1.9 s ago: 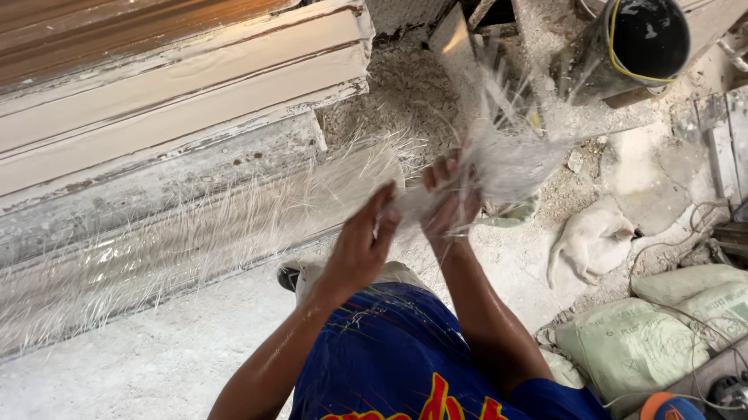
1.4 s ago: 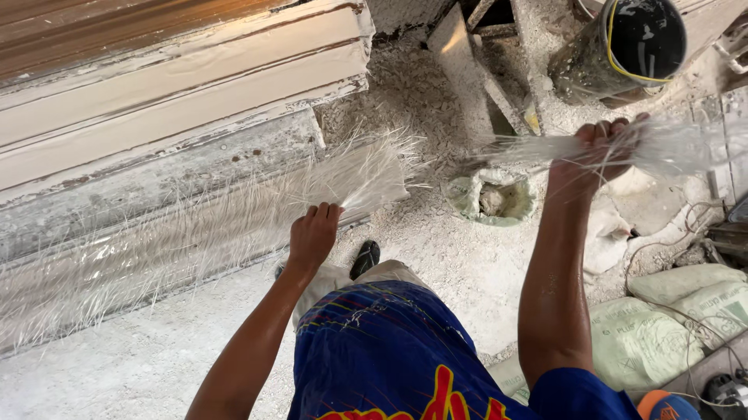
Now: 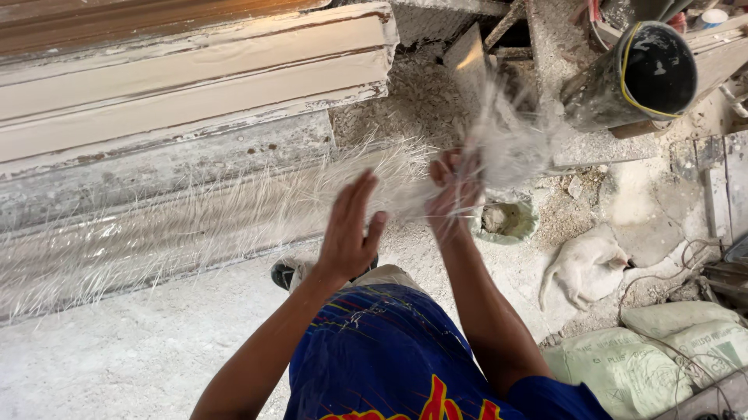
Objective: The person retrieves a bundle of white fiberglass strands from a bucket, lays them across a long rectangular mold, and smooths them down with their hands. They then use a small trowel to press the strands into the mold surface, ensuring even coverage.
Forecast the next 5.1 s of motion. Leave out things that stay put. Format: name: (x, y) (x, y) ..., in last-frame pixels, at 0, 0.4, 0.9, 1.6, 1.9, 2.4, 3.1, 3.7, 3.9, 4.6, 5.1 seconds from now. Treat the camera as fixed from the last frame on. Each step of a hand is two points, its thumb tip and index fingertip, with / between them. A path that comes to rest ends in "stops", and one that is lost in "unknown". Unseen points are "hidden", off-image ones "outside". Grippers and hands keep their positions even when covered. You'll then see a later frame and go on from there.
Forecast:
bundle of white fiberglass strands: (485, 167) (624, 82) (401, 104) (65, 163) (81, 109) outside outside hidden hidden hidden hidden
left hand: (381, 215)/(375, 183) (307, 208)/(306, 214) (164, 261)/(165, 265) outside outside outside outside outside outside unknown
right hand: (481, 159)/(464, 159) (607, 64)/(581, 46) (385, 87)/(376, 111) (37, 146)/(22, 150) (79, 81)/(73, 102) outside outside unknown

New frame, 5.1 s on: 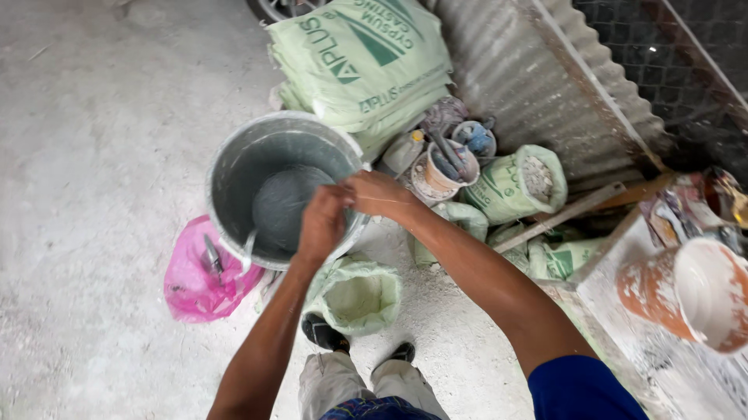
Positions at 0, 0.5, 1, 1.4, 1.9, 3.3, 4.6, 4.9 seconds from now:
small plaster-coated rectangular scoop: (658, 282) (658, 282) (658, 282) (658, 282) (677, 300) (641, 275) outside (709, 392)
left hand: (333, 206)/(344, 193) (409, 230)/(429, 225) (560, 355)/(550, 372) (653, 309)/(630, 294) (614, 280)/(590, 272) (588, 254)/(581, 242) (662, 358)/(656, 343) (624, 339)/(624, 325)
right hand: (348, 203)/(348, 198) (488, 225)/(456, 210) outside outside outside outside outside outside

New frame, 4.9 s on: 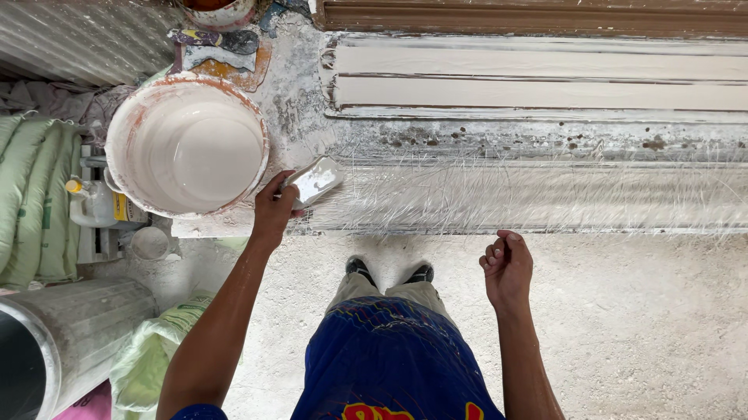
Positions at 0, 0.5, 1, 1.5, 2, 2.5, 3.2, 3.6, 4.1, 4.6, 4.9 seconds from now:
small plaster-coated rectangular scoop: (313, 182) (320, 176) (401, 162) (522, 162) (663, 186) outside outside outside outside outside outside
left hand: (294, 189)/(295, 172) (305, 181)/(303, 165) (382, 164)/(383, 146) (498, 159)/(500, 141) (631, 183)/(635, 164) outside outside outside outside outside outside
right hand: (511, 237)/(502, 236) (510, 239)/(500, 237) (551, 257)/(540, 253) (665, 303)/(652, 296) outside outside outside outside outside outside outside

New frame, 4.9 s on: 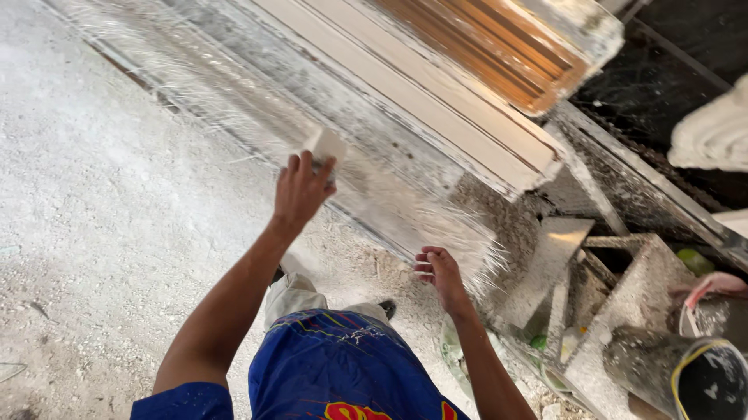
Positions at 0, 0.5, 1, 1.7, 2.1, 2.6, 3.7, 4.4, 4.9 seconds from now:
small plaster-coated rectangular scoop: (325, 149) (210, 85) (107, 34) outside outside outside outside outside outside
left hand: (331, 187)/(331, 159) (239, 125)/(228, 94) (126, 53)/(108, 19) outside outside outside outside outside outside
right hand: (431, 255)/(423, 251) (333, 166)/(332, 161) (202, 80)/(201, 80) outside outside outside outside outside outside

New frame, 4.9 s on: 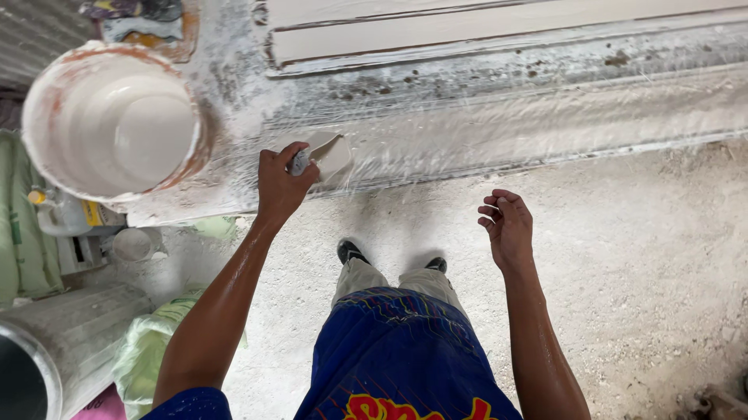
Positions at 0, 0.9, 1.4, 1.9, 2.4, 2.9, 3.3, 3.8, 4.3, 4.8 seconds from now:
small plaster-coated rectangular scoop: (325, 156) (642, 96) outside outside outside outside outside outside outside (739, 164)
left hand: (315, 166)/(306, 147) (599, 104)/(593, 82) (731, 109)/(737, 81) outside outside outside outside outside outside (728, 161)/(709, 151)
right hand: (503, 200)/(497, 194) (711, 186)/(703, 179) outside outside outside outside outside outside outside outside

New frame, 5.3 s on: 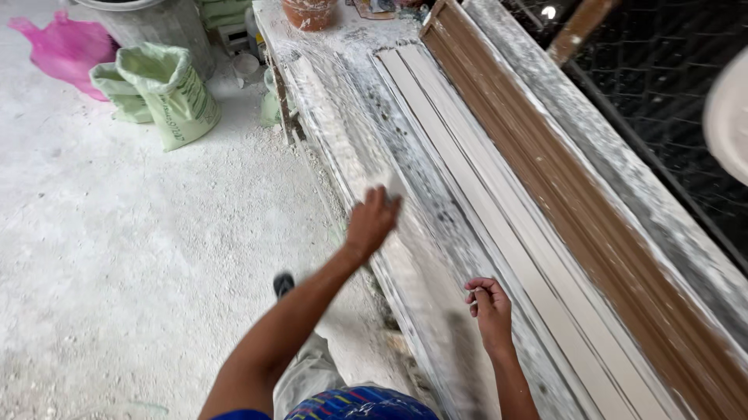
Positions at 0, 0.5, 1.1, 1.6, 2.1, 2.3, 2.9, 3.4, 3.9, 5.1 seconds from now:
small plaster-coated rectangular scoop: (389, 187) outside outside outside outside outside outside hidden hidden hidden
left hand: (399, 227)/(400, 198) (351, 13)/(342, 22) (278, 36)/(276, 29) (281, 52)/(275, 44) (293, 58)/(286, 48) (293, 63)/(286, 53) (291, 102)/(282, 86) (329, 293)/(314, 266) outside/(322, 407) outside
right hand: (479, 290)/(472, 286) (383, 142)/(384, 133) (324, 66)/(335, 49) (320, 63)/(335, 50) (317, 58)/(332, 40) (318, 59)/(332, 43) (338, 131)/(352, 113) (382, 281)/(390, 248) outside/(445, 375) outside

